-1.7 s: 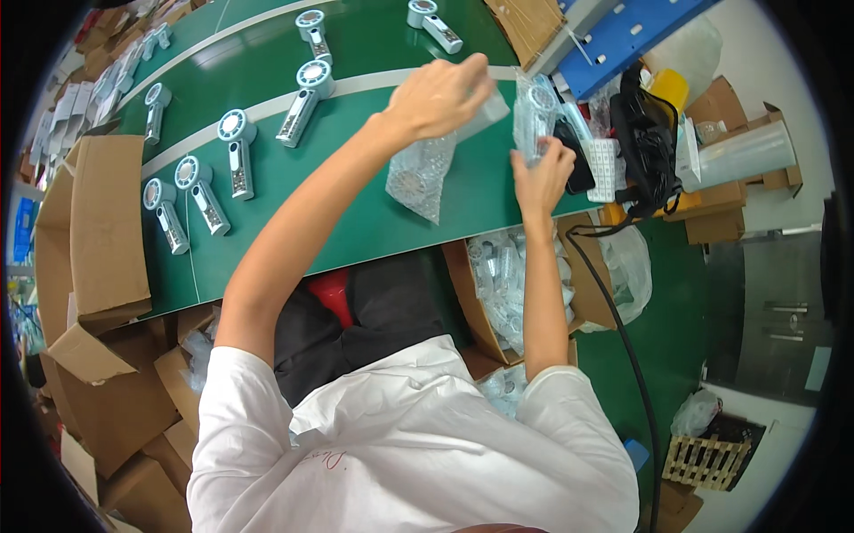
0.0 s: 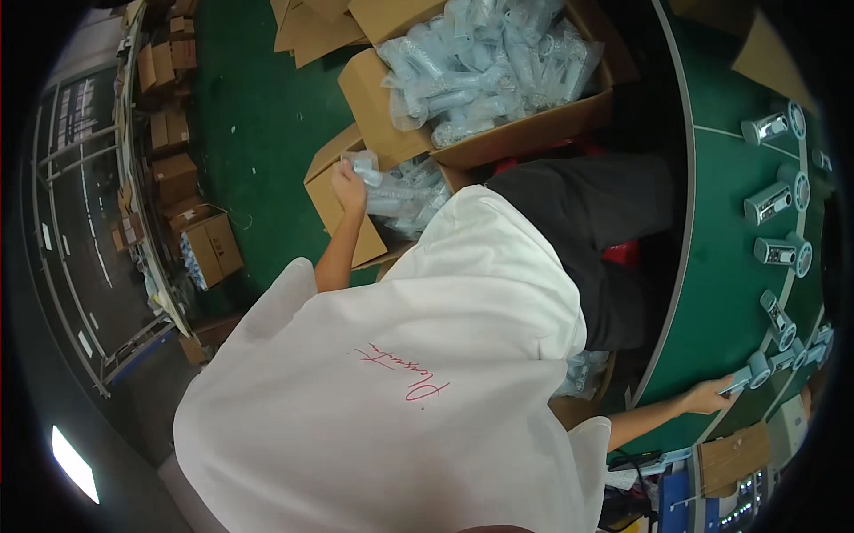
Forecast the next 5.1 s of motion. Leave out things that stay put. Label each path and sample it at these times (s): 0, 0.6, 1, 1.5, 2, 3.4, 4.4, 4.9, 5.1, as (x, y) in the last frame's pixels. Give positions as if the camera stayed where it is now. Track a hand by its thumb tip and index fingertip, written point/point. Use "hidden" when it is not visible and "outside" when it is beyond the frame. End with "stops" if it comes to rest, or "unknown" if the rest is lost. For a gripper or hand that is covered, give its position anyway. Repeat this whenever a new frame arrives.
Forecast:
light blue handheld fan: hidden (784, 370) (761, 384) (700, 411) (708, 420) stops
stack of bubble wrap bags: hidden hidden hidden hidden hidden hidden (810, 363) (756, 371) (745, 365)
left hand: (346, 162)/(350, 170) (361, 179)/(362, 177) outside unknown
right hand: (733, 379)/(729, 385) (786, 351)/(784, 377) (740, 391)/(739, 398) (681, 414)/(680, 422) unknown

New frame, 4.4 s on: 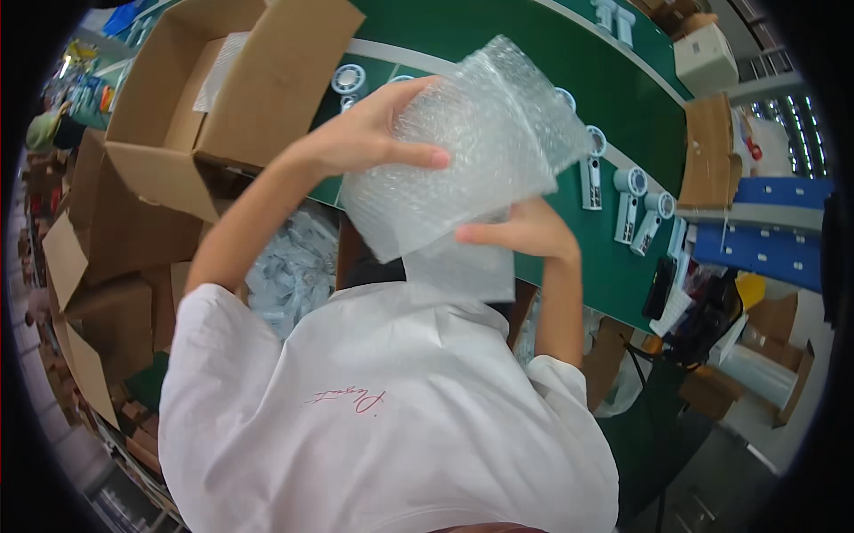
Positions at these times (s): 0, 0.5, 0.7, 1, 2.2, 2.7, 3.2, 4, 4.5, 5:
stack of bubble wrap bags: (460, 160) (535, 181) (534, 190) (543, 210) (530, 215) (526, 234) (533, 231) stops
bunch of bubble wrap bags: hidden hidden hidden hidden hidden hidden (240, 92) (254, 89) (259, 87) (227, 100)
left hand: (437, 173)/(454, 109) (503, 202)/(478, 152) (500, 224)/(488, 178) (484, 232)/(499, 187) (498, 236)/(487, 163) (461, 214)/(467, 167) (266, 96)/(259, 51) (269, 90)/(266, 73) (263, 84)/(250, 55) (281, 67)/(291, 72)
right hand: (468, 241)/(474, 157) (513, 227)/(530, 197) (529, 230)/(542, 200) (579, 226)/(607, 199) (539, 263)/(567, 233) (556, 252)/(585, 223) (564, 247)/(590, 223) stops

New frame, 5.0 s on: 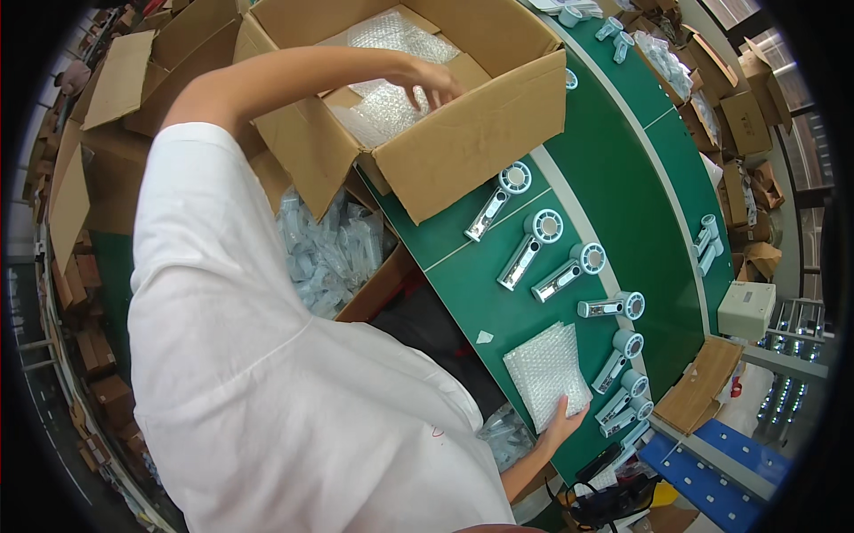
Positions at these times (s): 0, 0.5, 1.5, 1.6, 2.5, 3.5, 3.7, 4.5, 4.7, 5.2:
bunch of bubble wrap bags: (390, 83) (403, 87) (403, 90) (403, 88) (392, 28) outside (497, 87) (584, 391) (578, 384) (563, 376)
bubble wrap bag: hidden hidden hidden hidden hidden hidden hidden hidden (562, 357) (593, 267)
left hand: (461, 102)/(460, 107) (449, 100)/(458, 102) (441, 104)/(427, 103) (424, 81)/(421, 79) outside outside (586, 38)/outside (576, 371)/(611, 318) (551, 350)/(557, 340) (591, 240)/(594, 225)

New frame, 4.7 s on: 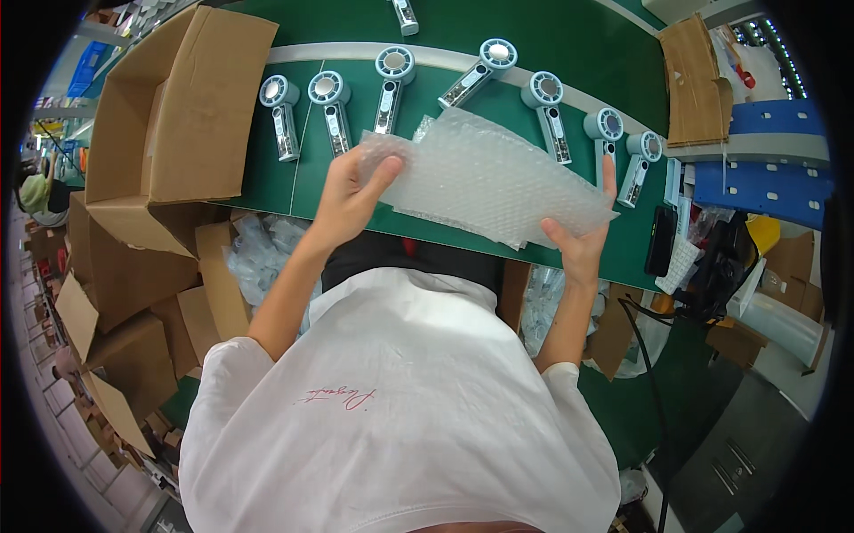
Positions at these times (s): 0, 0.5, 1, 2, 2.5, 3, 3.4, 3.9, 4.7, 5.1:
light blue handheld fan: (404, 13) (404, 13) (404, 13) (404, 13) (404, 13) (404, 13) (404, 13) (404, 13) (521, 208) (523, 200)
stack of bubble wrap bags: (460, 200) (460, 200) (477, 175) (488, 197) (466, 186) (483, 193) (474, 185) (457, 164) (466, 179) (466, 179)
bubble wrap bag: (434, 167) (256, 93) (505, 157) hidden hidden hidden hidden (466, 160) (457, 169) (480, 157)
left hand: (404, 172)/(412, 158) (184, 108)/(179, 100) (523, 193)/(513, 155) (429, 210)/(443, 151) (418, 205)/(416, 120) (448, 215)/(436, 143) (420, 183)/(407, 143) (512, 198)/(492, 191) (472, 184)/(463, 193) (527, 200)/(527, 197)
right hand: (540, 224)/(593, 160) (541, 214)/(560, 186) (537, 191)/(537, 176) (515, 231)/(560, 187) (492, 227)/(537, 175) (505, 233)/(544, 191) (508, 211)/(535, 184) (553, 61)/(559, 45) (530, 237)/(545, 208) (550, 244)/(556, 204)

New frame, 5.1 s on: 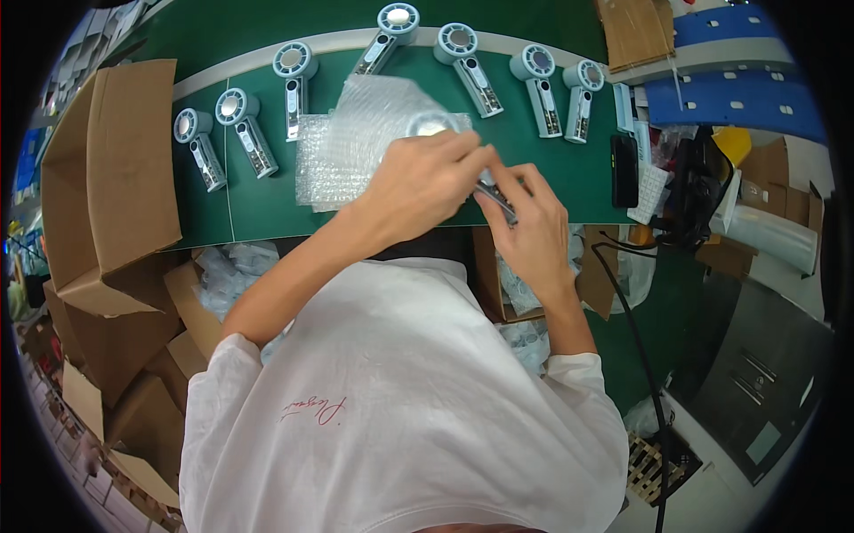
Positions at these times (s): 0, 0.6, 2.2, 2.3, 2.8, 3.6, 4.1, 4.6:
light blue handheld fan: (580, 99) (580, 99) (580, 99) (580, 99) (585, 96) (524, 160) (509, 181) (459, 172)
light blue handheld fan: (460, 163) (628, 234) (627, 149) (619, 144) (599, 133) stops
bubble wrap bag: (394, 131) (610, 199) (611, 152) (607, 146) stops
bubble wrap bag: hidden (384, 157) (394, 157) (390, 158) (378, 140) (390, 150) stops
left hand: (460, 162)/(458, 160) (654, 215)/(651, 207) (456, 179)/(435, 169) (449, 174)/(430, 166) (408, 173)/(397, 178) (457, 189)/(451, 173) (443, 181)/(440, 181) (418, 143)/(416, 153)
right hand: (500, 202)/(496, 159) (660, 273)/(644, 226) (587, 183)/(591, 166) (589, 165)/(593, 150) (566, 115)/(591, 97) (514, 190)/(533, 161) (519, 220)/(513, 177) (469, 208)/(478, 172)

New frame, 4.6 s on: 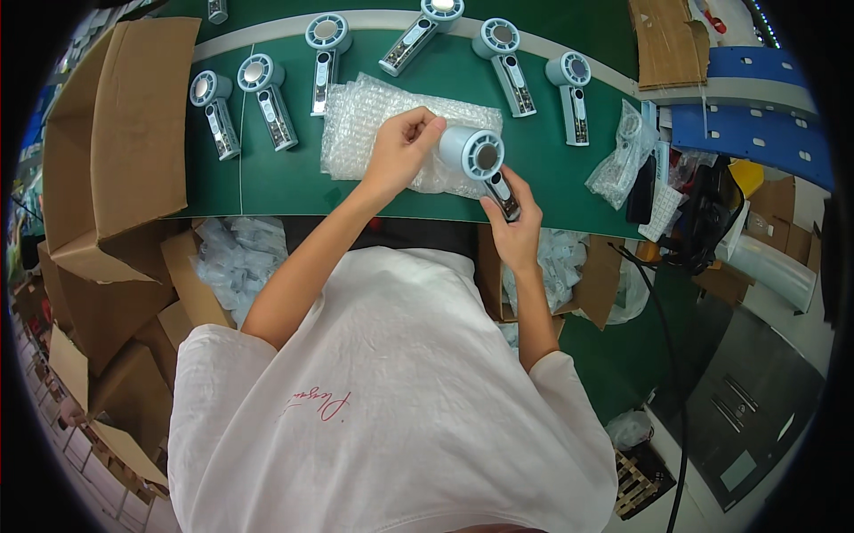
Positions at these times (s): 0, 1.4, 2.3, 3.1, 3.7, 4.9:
light blue handheld fan: (572, 96) (572, 96) (576, 90) (481, 159) (587, 130) (584, 99)
light blue handheld fan: (486, 168) (629, 195) (621, 137) stops
light blue handheld fan: (218, 9) (218, 9) (218, 9) (218, 9) (218, 9) outside
bubble wrap bag: (416, 136) (628, 182) (621, 137) stops
bubble wrap bag: hidden (417, 137) (414, 138) (406, 131) (566, 81) (582, 89)
left hand: (445, 133)/(442, 143) (665, 264)/(668, 254) (452, 159)/(445, 159) (436, 128)/(432, 138) (604, 156)/(589, 151) outside
right hand: (487, 205)/(501, 170) (662, 229)/(654, 197) (574, 121)/(587, 111) (495, 193)/(506, 156) (626, 155)/(592, 125) (559, 138)/(565, 127)

